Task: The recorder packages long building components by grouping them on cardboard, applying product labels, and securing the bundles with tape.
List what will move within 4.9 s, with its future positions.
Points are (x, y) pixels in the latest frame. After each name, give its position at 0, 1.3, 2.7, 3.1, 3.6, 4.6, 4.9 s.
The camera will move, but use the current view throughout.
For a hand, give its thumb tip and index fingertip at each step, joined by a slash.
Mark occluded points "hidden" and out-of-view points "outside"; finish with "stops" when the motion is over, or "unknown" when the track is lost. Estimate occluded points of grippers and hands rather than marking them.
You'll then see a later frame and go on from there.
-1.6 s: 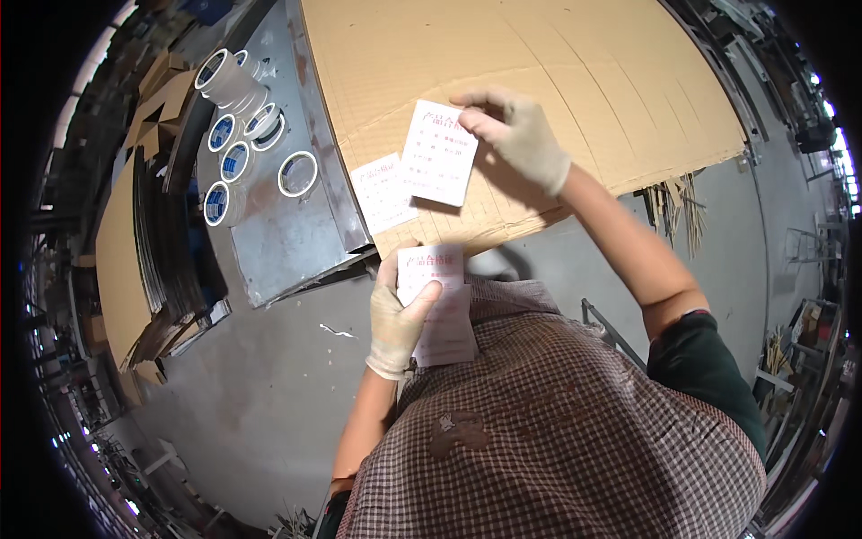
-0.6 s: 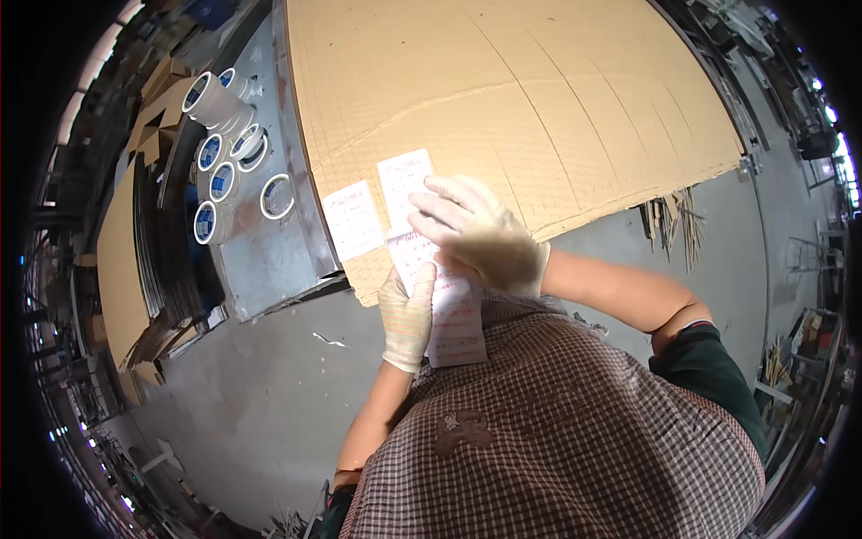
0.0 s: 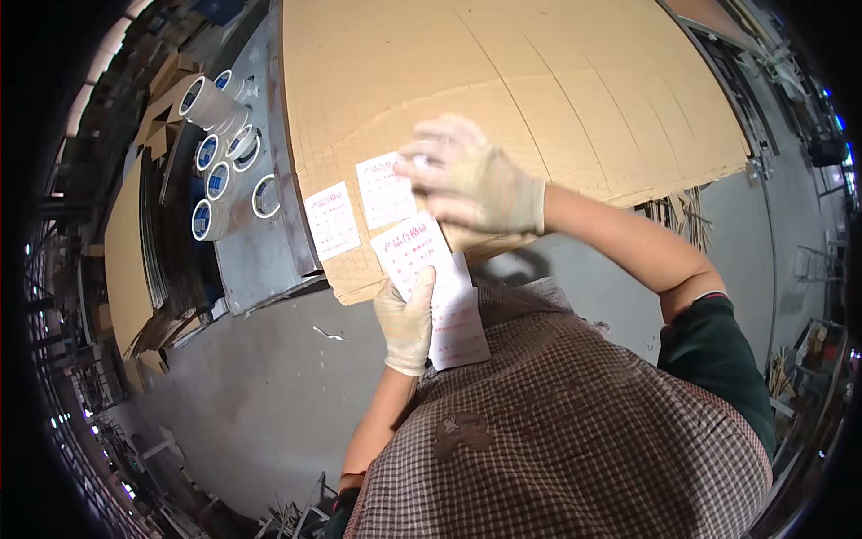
stack of white product labels: (442, 291) (510, 262) (608, 242) (625, 223) (651, 226) (682, 215) (702, 231)
white label with red print: hidden hidden (577, 205) (608, 182) (630, 120) stops
white label with red print: hidden hidden hidden hidden (639, 194) (665, 113) (665, 113)
white label with red print: hidden hidden hidden hidden hidden (664, 180) (701, 125)
left hand: (428, 271)/(426, 261) (512, 232)/(492, 206) (599, 217)/(595, 218) (617, 198)/(614, 200) (644, 208)/(640, 214) (675, 189)/(671, 195) (701, 206)/(687, 182)
right hand: (431, 203)/(406, 169) (560, 112)/(549, 82) (602, 189)/(591, 148) (630, 172)/(623, 135) (636, 99)/(627, 72) (687, 172)/(683, 142) (718, 114)/(707, 96)

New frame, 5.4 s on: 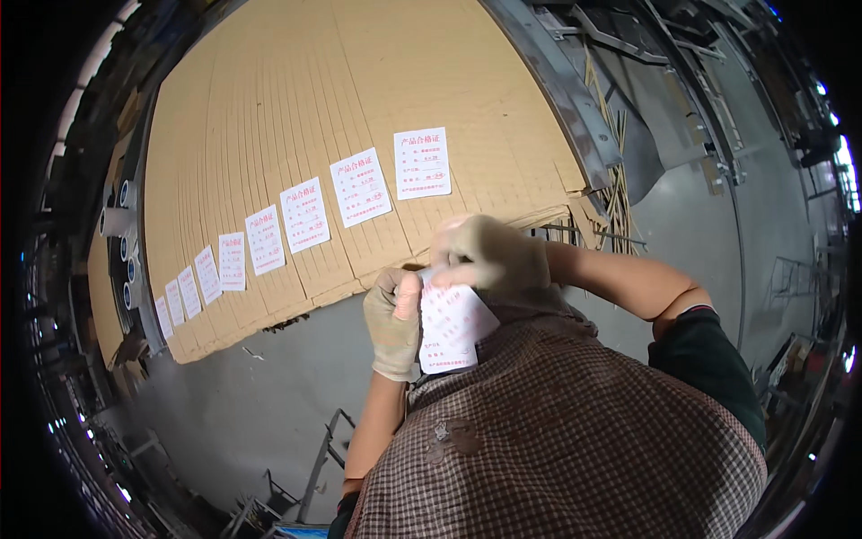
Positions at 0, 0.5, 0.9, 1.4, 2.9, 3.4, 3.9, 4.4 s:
stack of white product labels: (450, 323) (479, 299) (478, 290) (482, 296) (159, 332) hidden hidden hidden
white label with red print: hidden (462, 261) (475, 138) (465, 147) stops
white label with red print: hidden hidden (460, 255) (488, 242) (522, 132) stops
thin roll of tape: hidden hidden hidden hidden (157, 286) (154, 352) (312, 504) outside
left hand: (426, 280)/(425, 279) (466, 270)/(466, 262) (469, 271)/(468, 265) (472, 269)/(471, 262) (156, 335)/(143, 329) (150, 364)/(150, 347) (264, 483)/(271, 485) (353, 467)/(366, 462)
right hand: (448, 289)/(445, 272) (471, 253)/(456, 218) (482, 116)/(471, 89) (513, 215)/(502, 195) (159, 297)/(160, 285) (161, 365)/(162, 355) (293, 497)/(296, 488) (426, 532)/(432, 529)

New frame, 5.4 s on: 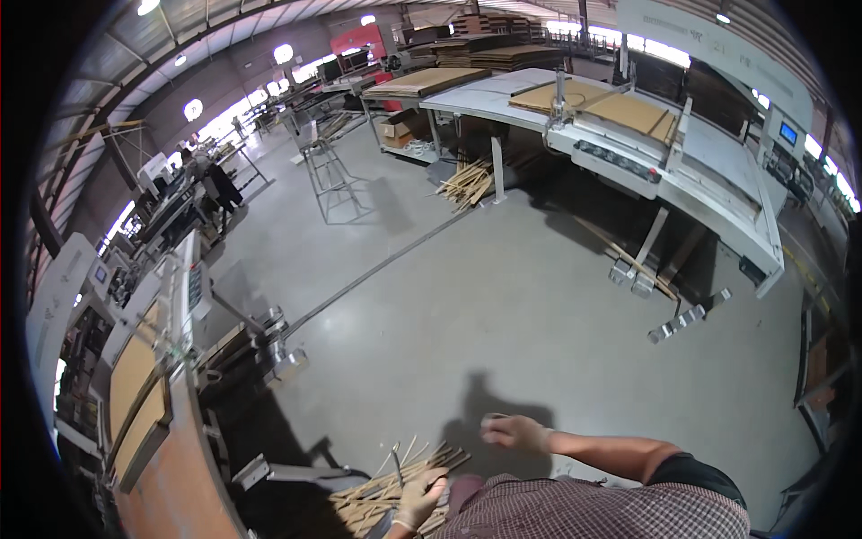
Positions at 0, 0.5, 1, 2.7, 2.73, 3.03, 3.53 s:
thin roll of tape: (494, 424) (575, 337) hidden hidden hidden hidden hidden
left hand: (444, 480)/(444, 472) (378, 249)/(382, 247) (362, 197)/(364, 197) (388, 92)/(387, 93) stops
right hand: (494, 437)/(492, 434) (565, 348)/(564, 349) (436, 207)/(439, 206) (491, 101)/(493, 104) (489, 102)/(492, 106) (487, 101)/(488, 106) (481, 98)/(482, 103)

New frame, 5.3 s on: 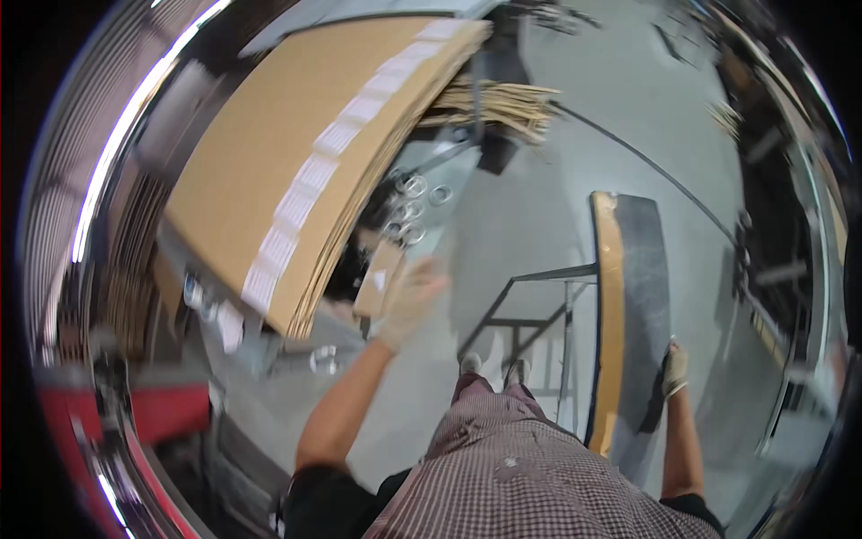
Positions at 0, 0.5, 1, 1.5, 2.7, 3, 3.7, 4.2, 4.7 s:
thin roll of tape: hidden hidden (483, 354) (277, 257) hidden hidden hidden (375, 302) hidden
dark bench with tan edge: (630, 330) (494, 385) (487, 390) (518, 360) stops
bundle of long tan strips: (218, 249) (218, 249) (219, 268) (219, 267) (285, 298) (295, 304) (267, 309) (337, 341) (356, 336)
white label with red print: (260, 286) (260, 286) (260, 286) (262, 302) (323, 334) (328, 330) (279, 339) (382, 445) (410, 445)
left hand: (440, 283)/(433, 263) (400, 375)/(406, 369) (290, 305)/(301, 289) (300, 317)/(313, 305) (353, 362)/(359, 354) (364, 373)/(384, 359) (359, 334)/(318, 315) (349, 376)/(352, 382) (344, 373)/(357, 361)
right hand: (669, 347)/(663, 343) (509, 357)/(518, 356) (477, 356)/(489, 340) (279, 287)/(289, 277) (369, 332)/(362, 324) (338, 378)/(324, 361) (368, 307)/(376, 305) (384, 335)/(371, 329) (372, 319)/(364, 316)

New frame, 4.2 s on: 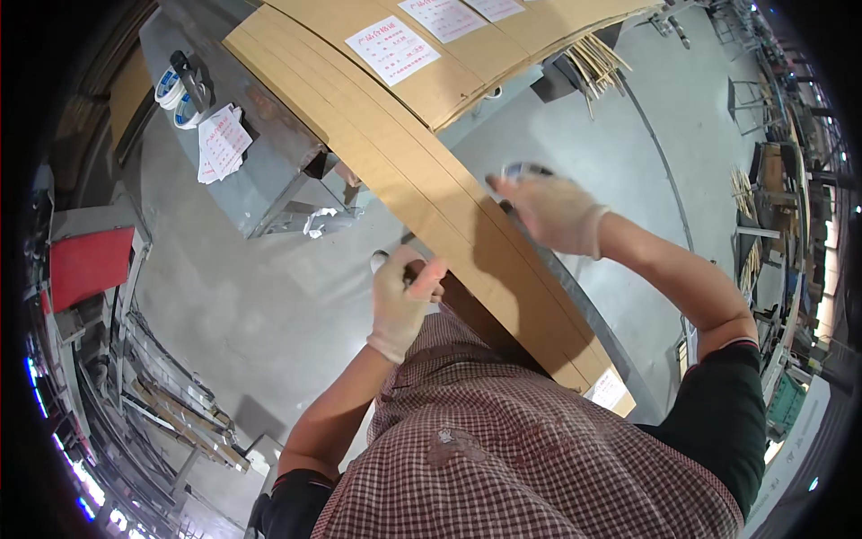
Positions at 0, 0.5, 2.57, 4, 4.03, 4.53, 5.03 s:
thin roll of tape: (524, 179) hidden hidden (603, 225) (609, 240) (613, 481) hidden
bundle of long tan strips: (438, 202) (437, 202) (510, 272) (532, 288) (532, 288) (563, 380) (452, 457)
white label with red print: (607, 391) (602, 387) hidden hidden hidden (666, 529) hidden
left hand: (447, 259)/(434, 265) (413, 247)/(418, 233) (413, 239)/(421, 220) (358, 187)/(362, 146) (423, 214)/(417, 162) (576, 462)/(624, 420) (450, 476)/(453, 449)
right hand: (521, 224)/(493, 207) (479, 191)/(462, 182) (468, 195)/(450, 178) (604, 222)/(593, 215) (619, 238)/(606, 226) (650, 494)/(649, 467) (455, 493)/(504, 468)

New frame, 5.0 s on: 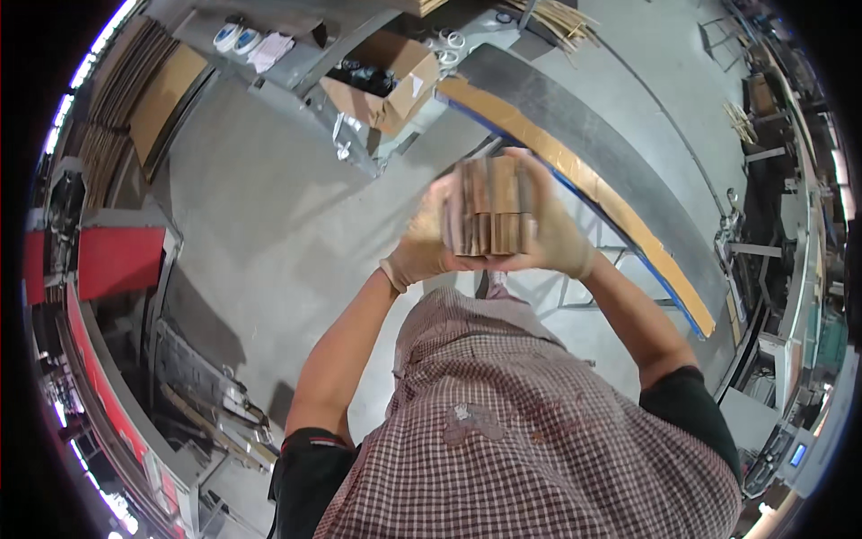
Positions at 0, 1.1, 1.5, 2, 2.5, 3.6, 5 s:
thin roll of tape: hidden (578, 75) outside outside outside hidden hidden
bundle of long tan strips: (488, 206) (386, 24) outside outside stops
bundle of long tan strips: outside outside outside outside outside outside (420, 25)
white label with red print: hidden (520, 66) (377, 1) outside stops
white label with red print: outside outside outside outside outside (450, 17) (538, 42)
left hand: (494, 260)/(482, 171) (341, 19)/(309, 42) outside/(280, 20) (332, 10)/(328, 13) (388, 8)/(396, 17) (436, 56)/(441, 65) (487, 59)/(474, 65)
right hand: (502, 264)/(537, 148) (598, 126)/(568, 89) outside (540, 81)/(550, 82) (487, 5)/outside (491, 21)/(480, 23) (526, 41)/(519, 49)

